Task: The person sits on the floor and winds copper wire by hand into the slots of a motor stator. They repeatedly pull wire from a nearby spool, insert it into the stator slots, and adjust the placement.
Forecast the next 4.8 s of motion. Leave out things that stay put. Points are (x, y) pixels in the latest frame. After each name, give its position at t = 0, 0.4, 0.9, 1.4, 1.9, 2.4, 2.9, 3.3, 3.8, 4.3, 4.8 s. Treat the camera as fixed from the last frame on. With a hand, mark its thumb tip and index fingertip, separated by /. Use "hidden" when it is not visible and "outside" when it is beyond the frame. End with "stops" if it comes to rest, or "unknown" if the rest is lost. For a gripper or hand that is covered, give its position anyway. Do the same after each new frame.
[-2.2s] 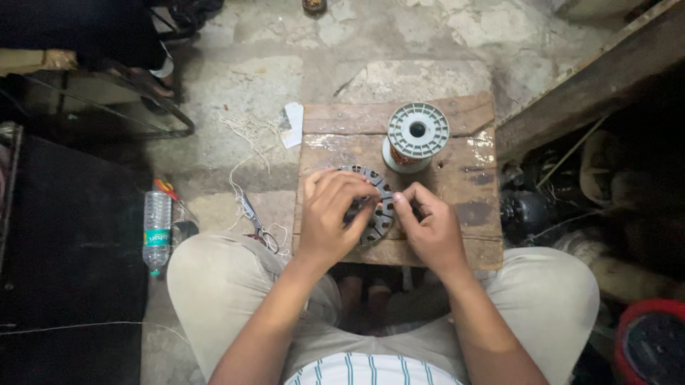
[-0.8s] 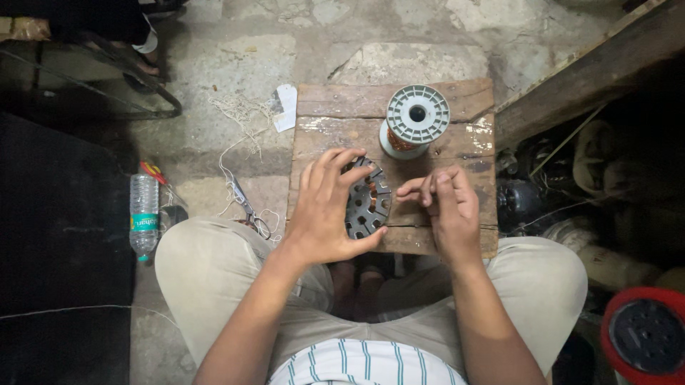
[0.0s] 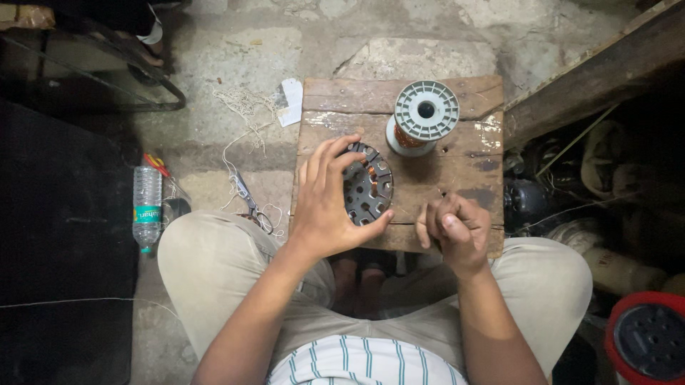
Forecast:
left hand: (388, 215)/(359, 153) (388, 215)/(362, 153) (383, 223)/(380, 181) (383, 224)/(381, 184) (385, 225)/(379, 177) (385, 227)/(381, 175) (387, 220)/(365, 159) (386, 221)/(361, 156) (385, 225)/(372, 164) (385, 223)/(375, 162) (380, 216)/(354, 157)
right hand: (446, 216)/(447, 233) (450, 226)/(449, 240) (499, 167)/(485, 183) (453, 172)/(463, 138) (401, 191)/(398, 193) (414, 183)/(409, 185) (419, 203)/(414, 212) (430, 183)/(424, 199) (451, 174)/(439, 188) (444, 204)/(437, 220) (490, 161)/(475, 178)

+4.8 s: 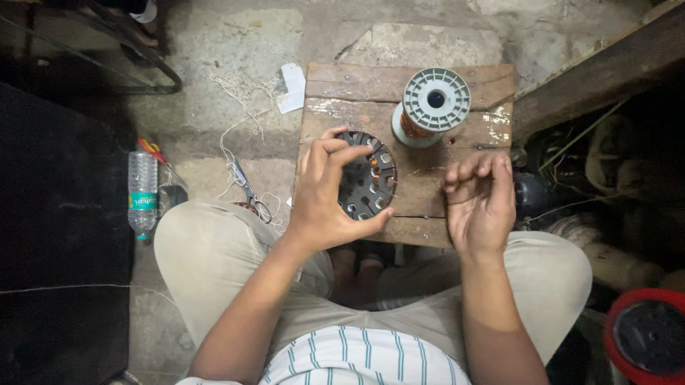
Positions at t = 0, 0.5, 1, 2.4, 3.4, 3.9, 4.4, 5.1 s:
round slotted metal motor stator: (362, 175) (363, 176) (367, 184) (368, 181) (355, 170) (357, 171) (359, 173) (375, 182)
left hand: (389, 211)/(366, 149) (389, 213)/(366, 147) (393, 222)/(378, 158) (393, 218)/(388, 147) (383, 202)/(328, 124) (382, 206)/(334, 126) (384, 207)/(333, 126) (398, 220)/(379, 148)
right hand: (504, 159)/(487, 176) (404, 203)/(405, 174) (417, 179)/(414, 177) (479, 182)/(461, 190) (472, 193)/(463, 211) (513, 158)/(485, 156) (394, 201)/(395, 179) (422, 185)/(416, 184)

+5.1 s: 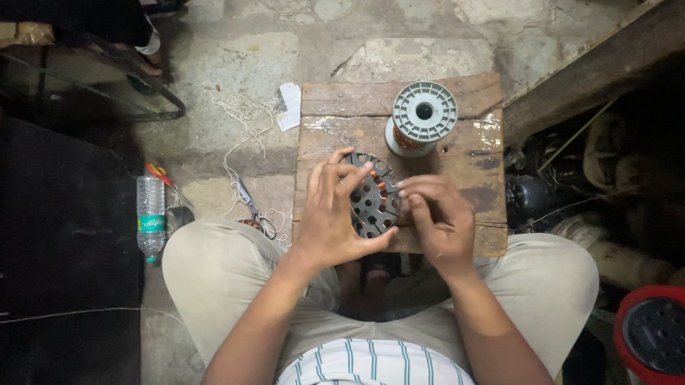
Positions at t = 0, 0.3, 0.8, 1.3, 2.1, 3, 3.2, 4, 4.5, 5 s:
round slotted metal motor stator: (366, 196) (362, 192) (362, 193) (363, 193) (357, 188) (364, 196) (366, 199) (384, 226) stops
grey spool of copper wire: (420, 120) (420, 120) (420, 120) (420, 120) (420, 120) (420, 120) (420, 120) (421, 101) (403, 123) (378, 154)
left hand: (393, 231)/(366, 164) (388, 227)/(348, 154) (390, 228)/(348, 153) (390, 228)/(353, 154) (385, 224)/(330, 143) (388, 230)/(386, 174) (390, 229)/(383, 177) (433, 122)/(412, 51) (418, 134)/(345, 77) (394, 172)/(342, 104)
right hand: (413, 195)/(407, 195) (415, 204)/(406, 207) (421, 201)/(415, 208) (447, 179)/(434, 183) (453, 203)/(452, 219) (526, 172)/(519, 198) (591, 173)/(575, 201) (561, 285)/(552, 276) (441, 228)/(496, 178) (433, 244)/(418, 242)

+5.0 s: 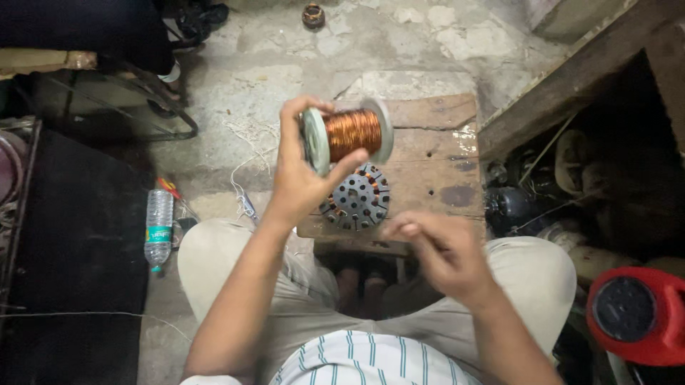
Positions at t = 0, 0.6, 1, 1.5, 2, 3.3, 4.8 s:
round slotted metal motor stator: (355, 196) (355, 196) (355, 196) (355, 196) (355, 196) (355, 196) (342, 180)
grey spool of copper wire: (349, 135) (380, 182) (412, 235) (393, 213) (377, 190) (384, 138) (394, 127)
left hand: (369, 158)/(322, 100) (388, 205)/(355, 143) (409, 262)/(404, 187) (396, 251)/(400, 171) (392, 217)/(382, 153) (404, 171)/(414, 115) (391, 210)/(348, 155)
right hand: (405, 221)/(394, 222) (387, 219)/(381, 212) (441, 153)/(437, 165) (464, 163)/(458, 172) (491, 190)/(478, 205) (402, 174)/(399, 172) (391, 193)/(384, 180)

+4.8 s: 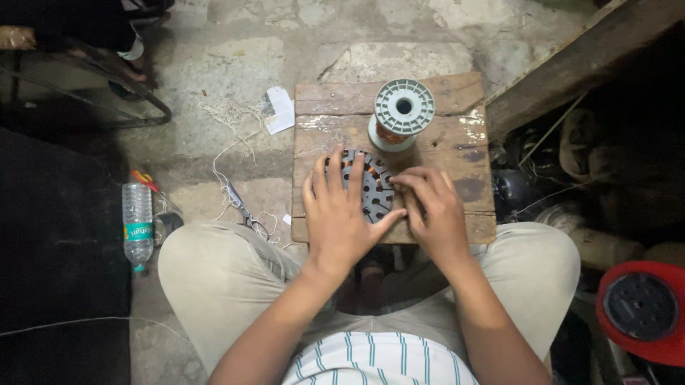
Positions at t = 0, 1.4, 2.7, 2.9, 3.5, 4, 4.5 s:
round slotted metal motor stator: (359, 187) (347, 203) (357, 197) (358, 198) (370, 204) (390, 203) (400, 212)
left hand: (403, 211)/(358, 152) (398, 215)/(359, 166) (399, 208)/(364, 161) (399, 220)/(364, 160) (394, 209)/(354, 160) (398, 210)/(353, 165) (394, 237)/(369, 170)
right hand: (404, 193)/(396, 178) (401, 177)/(405, 162) (396, 187)/(392, 175) (398, 192)/(397, 183) (402, 198)/(404, 187) (405, 198)/(409, 185) (407, 190)/(407, 181)

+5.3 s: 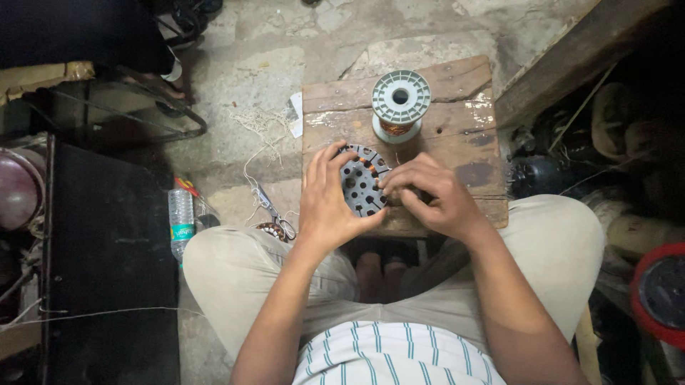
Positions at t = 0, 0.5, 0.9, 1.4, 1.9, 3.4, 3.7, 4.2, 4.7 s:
left hand: (381, 211)/(350, 152) (380, 207)/(324, 142) (379, 211)/(329, 147) (384, 216)/(339, 148) (379, 208)/(338, 151) (379, 219)/(346, 159) (379, 216)/(341, 156) (376, 220)/(331, 158) (380, 225)/(351, 163)
right hand: (402, 193)/(392, 190) (405, 190)/(399, 190) (409, 176)/(405, 171) (394, 183)/(394, 174) (395, 198)/(408, 200) (395, 177)/(398, 173) (390, 202)/(388, 200) (401, 186)/(401, 183) (423, 166)/(421, 165)

